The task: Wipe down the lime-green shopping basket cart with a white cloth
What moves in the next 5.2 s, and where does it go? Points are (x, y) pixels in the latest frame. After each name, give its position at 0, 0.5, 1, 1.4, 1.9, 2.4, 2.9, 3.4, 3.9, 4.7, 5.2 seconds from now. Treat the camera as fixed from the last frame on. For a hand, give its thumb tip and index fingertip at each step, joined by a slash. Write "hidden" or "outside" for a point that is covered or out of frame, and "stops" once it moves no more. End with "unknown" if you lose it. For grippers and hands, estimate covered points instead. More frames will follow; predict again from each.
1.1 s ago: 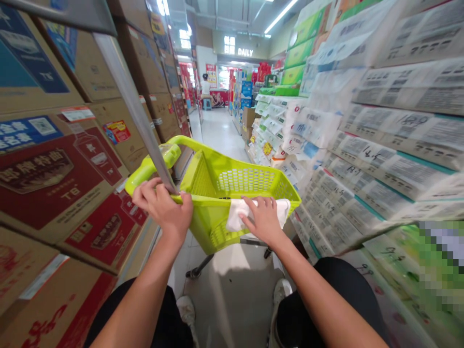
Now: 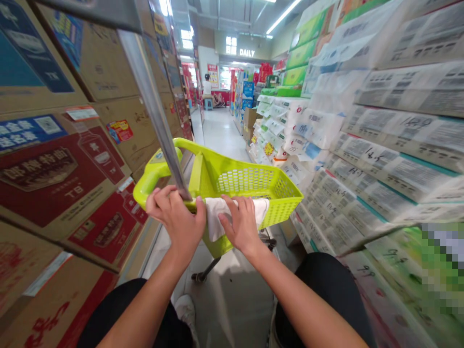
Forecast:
lime-green shopping basket cart: (228, 190) (217, 191) (228, 188) (222, 189) (232, 189) (221, 189) (216, 190) (221, 189) (215, 190) (208, 187) (210, 189)
white cloth: (236, 215) (270, 209) (236, 214) (272, 209) (256, 215) (266, 210) (259, 212) (240, 212) (255, 216) (235, 232) (241, 230)
left hand: (198, 201)/(189, 200) (178, 187)/(168, 187) (204, 196)/(196, 194) (189, 184)/(182, 182) (197, 191)/(191, 190) (183, 185)/(174, 183) (171, 187)/(166, 182) (179, 193)/(174, 190) (164, 178)/(154, 171) (206, 198)/(183, 186) unknown
right hand: (221, 214)/(223, 197) (266, 202)/(268, 200) (227, 206)/(226, 198) (269, 198)/(267, 201) (248, 204)/(249, 201) (258, 202)/(264, 204) (256, 205)/(263, 207) (233, 206)/(238, 204) (251, 211)/(252, 209) (252, 226)/(257, 221) (266, 213)/(266, 210)

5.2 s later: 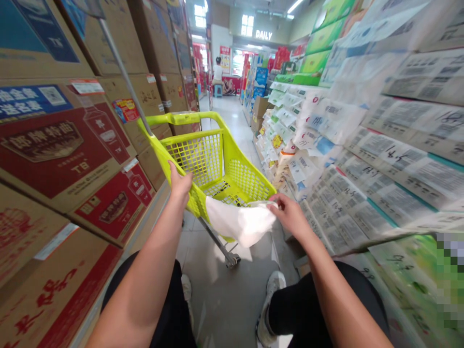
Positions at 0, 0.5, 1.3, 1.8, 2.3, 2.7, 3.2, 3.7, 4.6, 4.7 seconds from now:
lime-green shopping basket cart: (214, 176) (210, 186) (223, 183) (227, 182) (230, 184) (226, 183) (232, 184) (225, 184) stops
white cloth: (241, 220) (221, 238) (223, 233) (233, 231) (224, 237) (225, 233) (223, 239) (215, 238) stops
right hand: (269, 205)/(269, 203) (228, 237)/(231, 223) (202, 246)/(214, 242) (230, 238)/(239, 234) (205, 249)/(216, 247) (225, 242)/(233, 238) (202, 251)/(211, 248) (215, 248)/(223, 245) (217, 245)/(224, 242) (211, 249)/(219, 244)

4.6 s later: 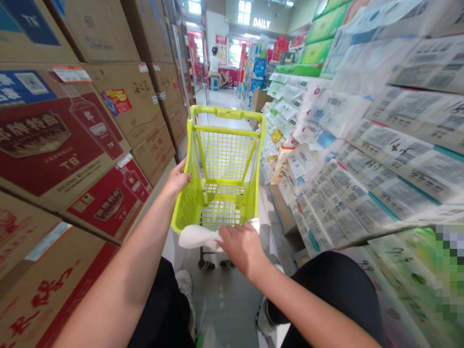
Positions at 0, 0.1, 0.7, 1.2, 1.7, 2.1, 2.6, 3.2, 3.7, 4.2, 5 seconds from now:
lime-green shopping basket cart: (223, 178) (224, 179) (222, 179) (233, 180) (231, 182) (235, 181) (231, 179) (224, 183) (224, 187) (224, 189) (221, 192)
white cloth: (216, 235) (216, 234) (217, 235) (224, 238) (221, 239) (228, 239) (227, 237) (241, 237) (259, 218) (254, 228) (265, 224)
left hand: (193, 177)/(191, 157) (196, 179)/(195, 159) (193, 178)/(193, 157) (207, 187)/(205, 165) (199, 183)/(200, 162) (208, 184)/(207, 164) (199, 179)/(200, 159) (195, 181)/(193, 161) (193, 186)/(192, 164) (192, 187)/(192, 164) (188, 188)/(190, 166)
right hand: (218, 242)/(225, 239) (212, 245)/(220, 240) (219, 243)/(225, 239) (207, 255)/(215, 249) (215, 253)/(222, 246) (215, 252)/(221, 248) (232, 248)/(234, 241) (269, 214)/(277, 226) (274, 175)/(272, 170) (258, 199)/(261, 190) (278, 205)/(274, 199)

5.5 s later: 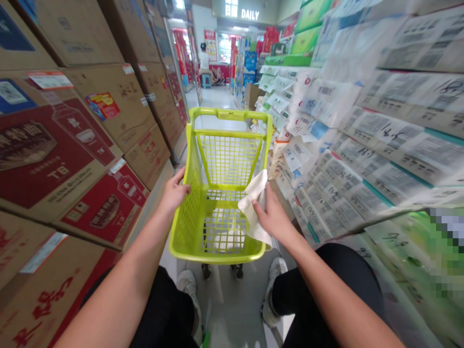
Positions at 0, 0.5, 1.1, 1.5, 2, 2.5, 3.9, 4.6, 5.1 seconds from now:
lime-green shopping basket cart: (223, 189) (239, 196) (236, 193) (234, 194) (239, 194) (240, 197) (236, 199) (227, 186) (224, 189)
white cloth: (255, 206) (271, 174) (267, 186) (271, 184) (272, 183) (276, 166) (275, 164) (261, 203) (256, 188)
left hand: (190, 189)/(188, 166) (206, 195)/(205, 171) (282, 269)/(261, 262) (266, 281)/(252, 271) (265, 279)/(252, 271) (268, 287)/(254, 282) (263, 293)/(249, 287) (259, 249)/(249, 247) (255, 263)/(244, 257)
right hand: (259, 200)/(270, 178) (271, 168)/(284, 151) (272, 186)/(280, 164) (272, 180)/(284, 159) (272, 181)/(285, 163) (275, 163)/(291, 144) (272, 164)/(287, 142) (264, 206)/(270, 180) (259, 187)/(269, 167)

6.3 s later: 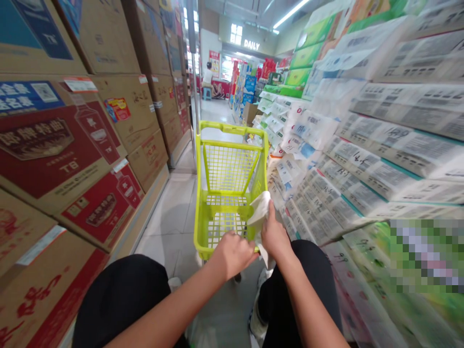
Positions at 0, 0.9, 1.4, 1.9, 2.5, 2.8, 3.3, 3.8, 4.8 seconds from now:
lime-green shopping basket cart: (230, 195) (227, 193) (229, 188) (234, 194) (225, 191) (221, 190) (221, 182) (225, 182) (225, 185)
white cloth: (260, 220) (257, 201) (247, 205) (267, 208) (258, 207) (242, 225) (237, 215) (265, 202) (265, 195)
left hand: (258, 255)/(247, 252) (215, 231)/(205, 239) (214, 212)/(209, 205) (196, 203)/(190, 200) (213, 196)/(216, 198) (195, 184)/(198, 191) (213, 185)/(216, 197) (203, 182)/(206, 192) (191, 207)/(189, 210)
right hand: (266, 222)/(273, 201) (246, 202)/(248, 205) (246, 204)/(240, 196) (272, 202)/(266, 193) (275, 208)/(269, 197) (263, 225)/(253, 209) (255, 210)/(257, 213) (288, 178)/(272, 171) (270, 180)/(265, 179)

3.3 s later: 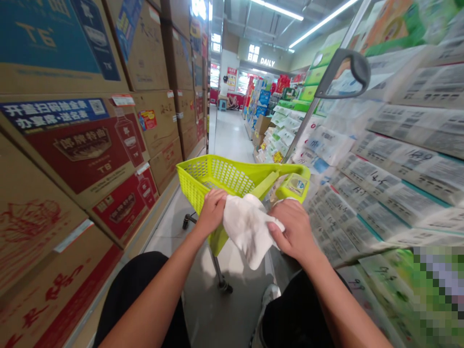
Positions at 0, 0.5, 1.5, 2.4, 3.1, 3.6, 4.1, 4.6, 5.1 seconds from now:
lime-green shopping basket cart: (236, 193) (239, 193) (241, 196) (244, 196) (240, 197) (247, 199) (244, 199) (240, 197) (239, 198)
white cloth: (250, 227) (278, 216) (278, 209) (270, 207) (274, 209) (266, 218) (287, 212) (285, 208) (295, 207)
left hand: (227, 195)/(229, 207) (218, 191)/(220, 201) (210, 215)/(206, 217) (211, 204)/(208, 214) (203, 206)/(205, 214) (215, 213)/(214, 221) (213, 211)/(212, 216) (198, 206)/(202, 212) (199, 204)/(202, 210)
right hand: (269, 224)/(269, 226) (301, 194)/(285, 186) (284, 195)/(278, 193) (260, 194)/(264, 193) (274, 200)/(272, 195) (252, 193)/(263, 206) (283, 198)/(283, 203) (291, 213)/(287, 196) (306, 211)/(298, 206)

